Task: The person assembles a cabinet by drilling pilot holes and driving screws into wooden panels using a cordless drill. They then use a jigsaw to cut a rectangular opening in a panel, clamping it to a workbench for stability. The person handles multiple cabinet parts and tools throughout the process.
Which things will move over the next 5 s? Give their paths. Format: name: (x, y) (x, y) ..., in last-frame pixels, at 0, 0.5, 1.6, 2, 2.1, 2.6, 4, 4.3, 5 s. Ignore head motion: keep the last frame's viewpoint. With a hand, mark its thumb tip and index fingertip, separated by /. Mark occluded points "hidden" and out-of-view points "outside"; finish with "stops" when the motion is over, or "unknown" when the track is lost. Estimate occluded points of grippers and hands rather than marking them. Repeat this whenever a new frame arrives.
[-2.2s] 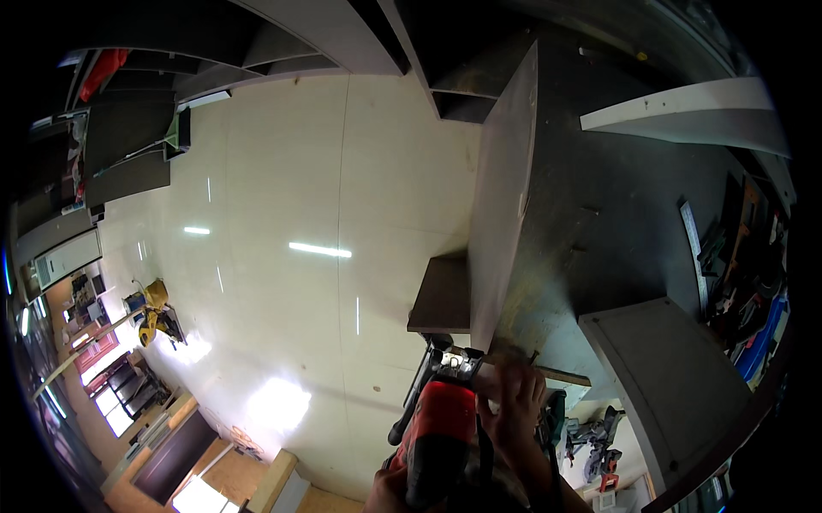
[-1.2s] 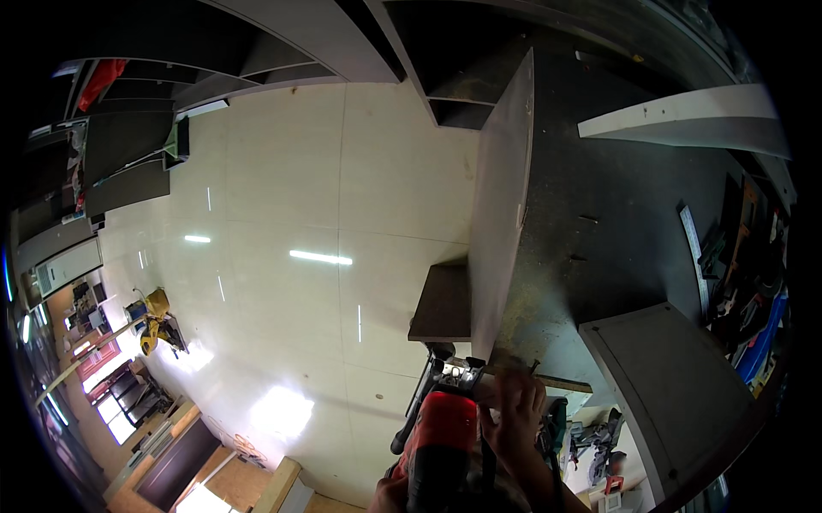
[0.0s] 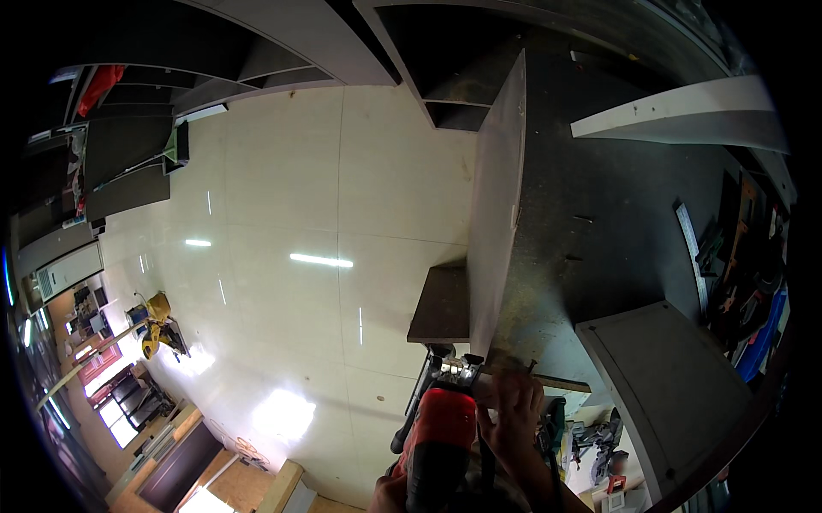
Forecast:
red and black cordless jigsaw: (442, 422) (449, 412) (330, 480) (322, 499) outside outside (717, 418) (708, 375) (722, 357)
left hand: (453, 507)/(442, 481) (455, 496)/(443, 492) (344, 507)/(344, 505) outside/(339, 507) outside outside (694, 466)/(704, 448) (690, 412)/(695, 396) (703, 397)/(706, 388)
right hand: (482, 405)/(499, 374) (482, 407)/(496, 378) (475, 418)/(480, 403) (521, 441)/(521, 438) (514, 438)/(510, 439) (554, 416)/(551, 425) (705, 414)/(722, 390) (714, 368)/(718, 349) (725, 351)/(726, 344)

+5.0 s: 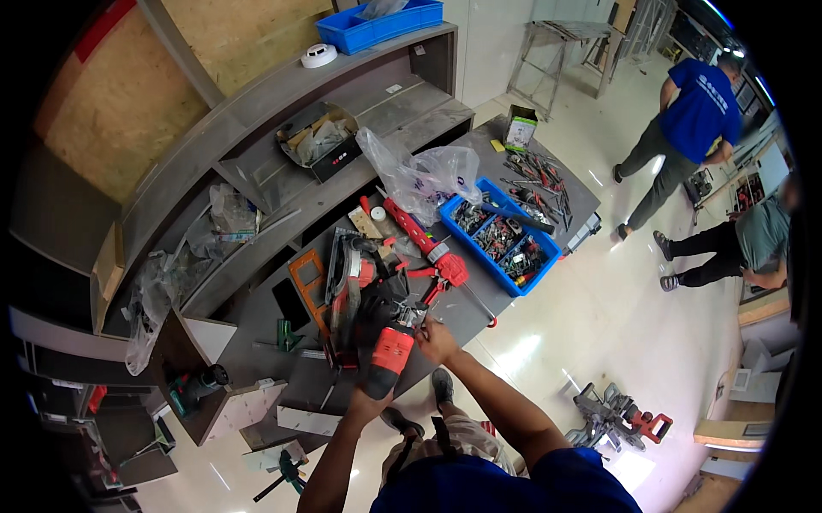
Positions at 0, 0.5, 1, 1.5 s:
red and black cordless jigsaw: (390, 348) (390, 342) (421, 328) (423, 345)
left hand: (394, 388)/(389, 380) (390, 386)/(385, 377) (408, 378)/(401, 364) (444, 379)/(432, 363)
right hand: (417, 332)/(423, 323) (427, 340)/(427, 324) (429, 313)/(415, 313) (462, 311)/(442, 313)

